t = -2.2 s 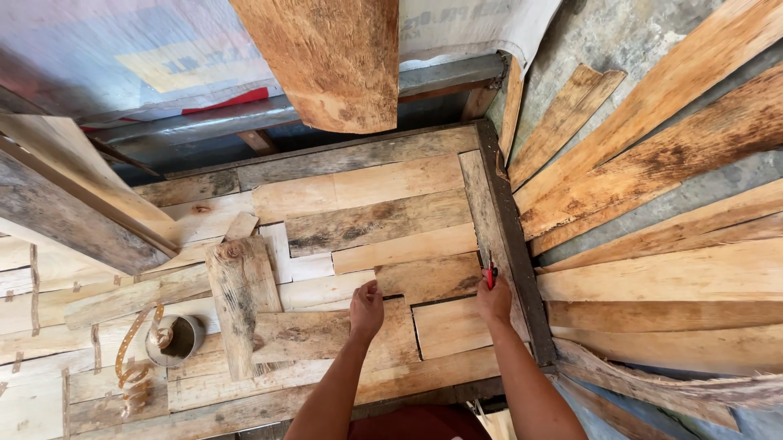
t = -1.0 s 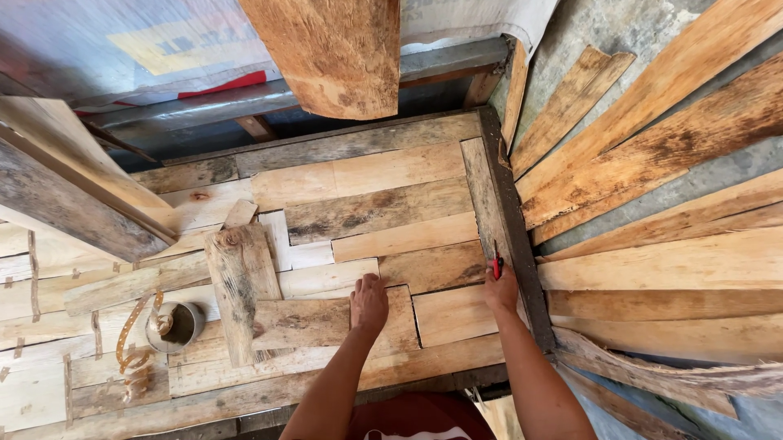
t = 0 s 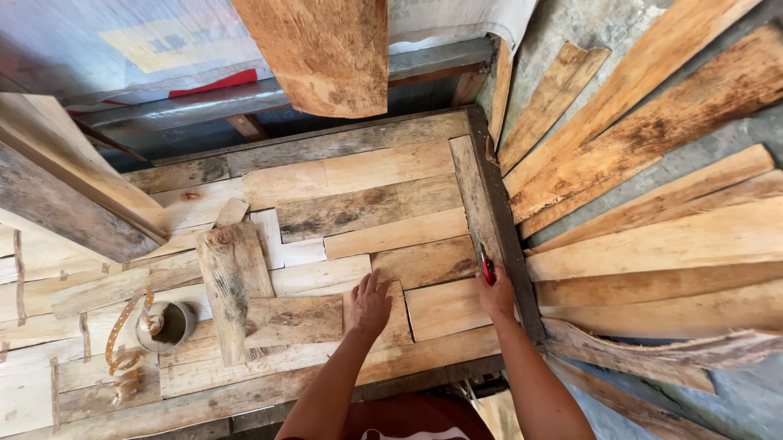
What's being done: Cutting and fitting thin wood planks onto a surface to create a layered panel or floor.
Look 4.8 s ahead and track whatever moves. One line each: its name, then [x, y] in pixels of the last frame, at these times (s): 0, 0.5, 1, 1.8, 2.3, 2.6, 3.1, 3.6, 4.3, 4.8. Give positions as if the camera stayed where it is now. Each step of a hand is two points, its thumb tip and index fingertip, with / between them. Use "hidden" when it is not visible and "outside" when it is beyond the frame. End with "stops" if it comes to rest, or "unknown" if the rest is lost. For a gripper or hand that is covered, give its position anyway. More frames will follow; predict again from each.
red utility knife: [487, 269] [498, 311] [499, 315] [499, 317] [470, 321] [463, 318] [463, 322] [446, 335] [390, 327] [378, 330]
left hand: [391, 298]/[389, 279] [418, 336]/[414, 310] [415, 349]/[410, 322] [404, 319]/[396, 304] [401, 305]/[398, 304] [396, 304]/[396, 300] [422, 368]/[424, 371] [422, 368]/[414, 372] [340, 357]/[335, 360] [292, 360]/[288, 366]
right hand: [478, 271]/[486, 270] [493, 314]/[499, 305] [496, 322]/[501, 320] [493, 324]/[498, 322] [467, 327]/[471, 319] [456, 324]/[460, 315] [458, 329]/[461, 324] [442, 350]/[449, 332] [376, 349]/[384, 331] [356, 345]/[371, 320]

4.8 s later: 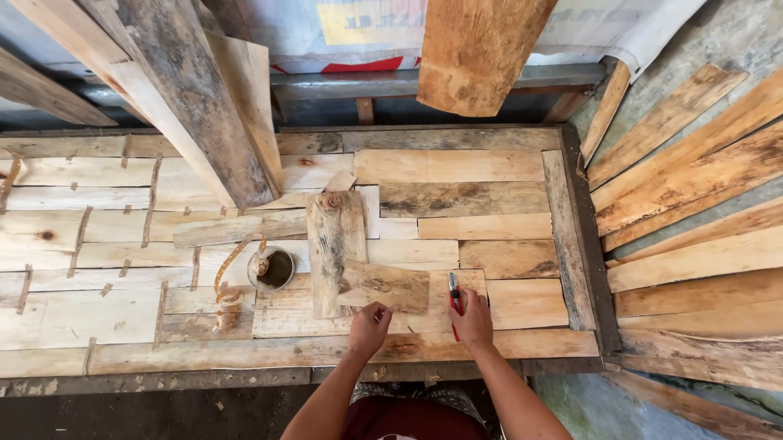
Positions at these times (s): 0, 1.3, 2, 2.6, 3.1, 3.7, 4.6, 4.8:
wide knotty gray veneer piece: [338, 252] [333, 251] [322, 244] [340, 249] [301, 222] [147, 199] [107, 103] [103, 105]
short stained tan veneer piece: [384, 288] [372, 286] [368, 270] [354, 269] [315, 243] [172, 215] [129, 136] [128, 137]
left hand: [393, 308]/[386, 315] [316, 291]/[307, 283] [304, 277]/[292, 256] [313, 262]/[300, 250] [272, 242]/[259, 232] [120, 214]/[79, 197] [84, 122]/[46, 102] [92, 142]/[50, 121]
right hand: [448, 308]/[464, 288] [369, 298]/[372, 260] [367, 250]/[368, 258] [358, 244]/[365, 239] [318, 228]/[317, 219] [156, 201]/[161, 194] [110, 124]/[128, 92] [117, 155]/[128, 124]

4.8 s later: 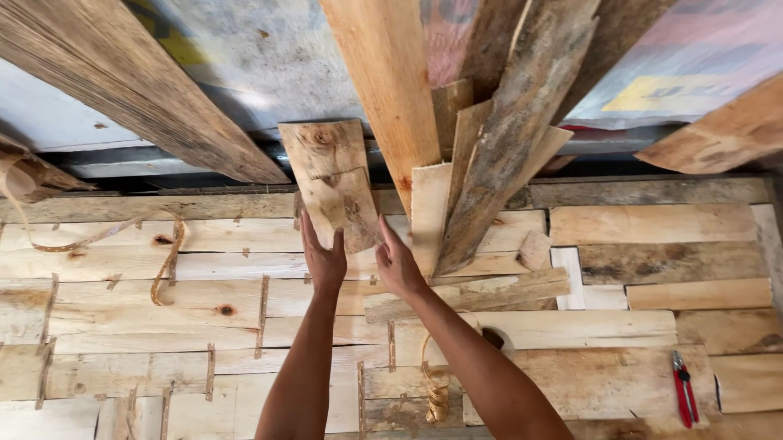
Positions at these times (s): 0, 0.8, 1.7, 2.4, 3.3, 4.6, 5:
wide knotty gray veneer piece: [329, 181] [356, 170] stops
short stained tan veneer piece: [343, 211] [369, 202] stops
long narrow pale veneer strip: [469, 296] [482, 292] [373, 233] [335, 161] [337, 169] stops
small square veneer scrap: [535, 251] [535, 251] [535, 251] [535, 251] [549, 242] [493, 392] outside
left hand: [342, 230]/[304, 210] [418, 314]/[411, 287] [354, 310]/[354, 310] [356, 254]/[340, 241] [444, 303]/[440, 293] [450, 361]/[445, 350] [468, 386]/[459, 376]
right hand: [377, 247]/[387, 212] [503, 303]/[502, 291] [385, 304]/[389, 274] [386, 254]/[391, 230] [542, 252]/[567, 256] [517, 386]/[507, 382] outside

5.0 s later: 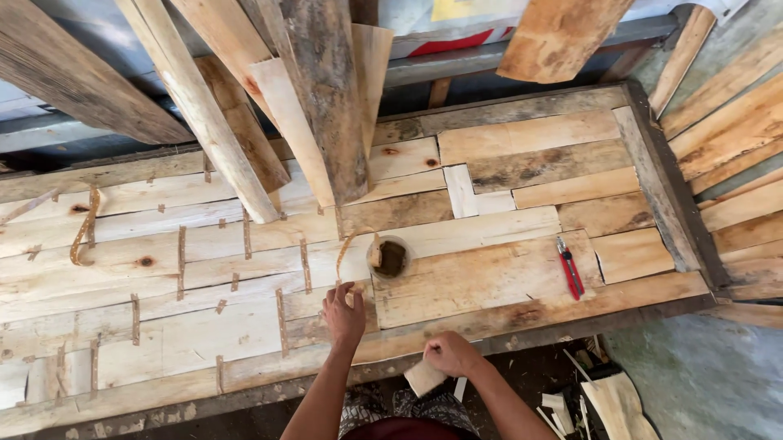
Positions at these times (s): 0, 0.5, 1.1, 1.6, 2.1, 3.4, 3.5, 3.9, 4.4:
small round cup with dark contents: [389, 257] [389, 257] [401, 255] [440, 220] [445, 211] stops
curled brown paper tape: [351, 297] [351, 297] [356, 303] [367, 295] [378, 263] [366, 252] [364, 252] [352, 247] [353, 243]
left hand: [359, 292]/[352, 285] [367, 293]/[364, 284] [352, 277]/[336, 266] [371, 259]/[369, 256] [382, 253]/[385, 252] [361, 247]/[362, 246] [359, 246]/[361, 245] [328, 237]/[329, 238] [320, 241]/[314, 215]
right hand: [429, 355]/[426, 360] [431, 296]/[431, 282] [414, 261]/[416, 251] [451, 232]/[456, 226] [449, 224]/[455, 213] [368, 247]/[367, 251] [366, 245]/[365, 251] [360, 246]/[360, 251] [359, 236]/[361, 237]

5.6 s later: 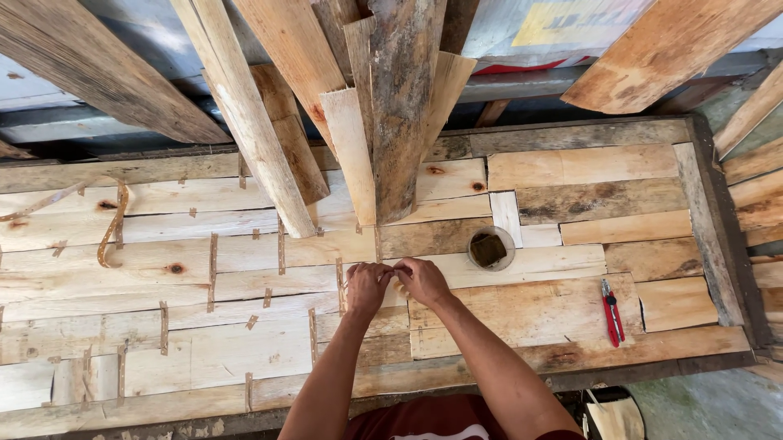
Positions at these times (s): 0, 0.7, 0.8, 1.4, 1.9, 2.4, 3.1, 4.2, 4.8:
red utility knife: [612, 313] [612, 313] [612, 313] [612, 313] [612, 313] [612, 313] [613, 306] [450, 337] [444, 339]
curled brown paper tape: [396, 281] [396, 277] [401, 276] [401, 275] [361, 292] stops
left hand: [391, 272]/[390, 270] [387, 260]/[387, 256] [376, 254]/[378, 250] [392, 256]/[384, 243] [444, 306]/[442, 304] [478, 321]/[476, 321] [491, 335]/[486, 322] [400, 341]/[397, 343] [402, 344]/[402, 344]
right hand: [396, 272]/[396, 268] [399, 257]/[397, 260] [405, 257]/[401, 256] [405, 266]/[403, 265] [453, 299]/[451, 294] [564, 322]/[568, 313] [611, 323]/[624, 306] [455, 349]/[449, 330] [452, 352]/[443, 331]

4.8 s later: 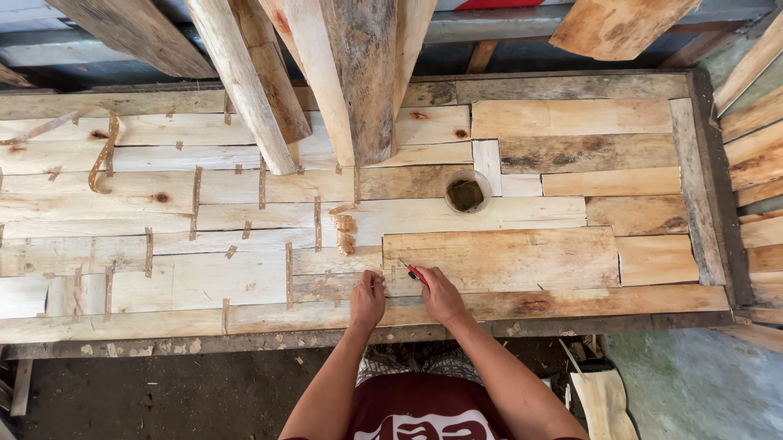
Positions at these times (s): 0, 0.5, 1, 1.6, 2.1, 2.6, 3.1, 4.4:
red utility knife: [417, 274] [419, 274] [418, 273] [417, 275] [416, 269] [456, 253] [489, 250] [497, 266]
left hand: [377, 277]/[378, 279] [381, 278]/[381, 278] [372, 274]/[373, 277] [372, 279]/[372, 278] [369, 277]/[364, 252] [391, 282]/[388, 262] [399, 283]/[388, 258] [375, 282]/[390, 264]
right hand: [424, 286]/[417, 265] [427, 285]/[420, 266] [427, 285]/[417, 265] [428, 287]/[418, 267] [426, 284]/[418, 260] [459, 267]/[456, 242] [493, 268]/[496, 240] [497, 281]/[504, 255]

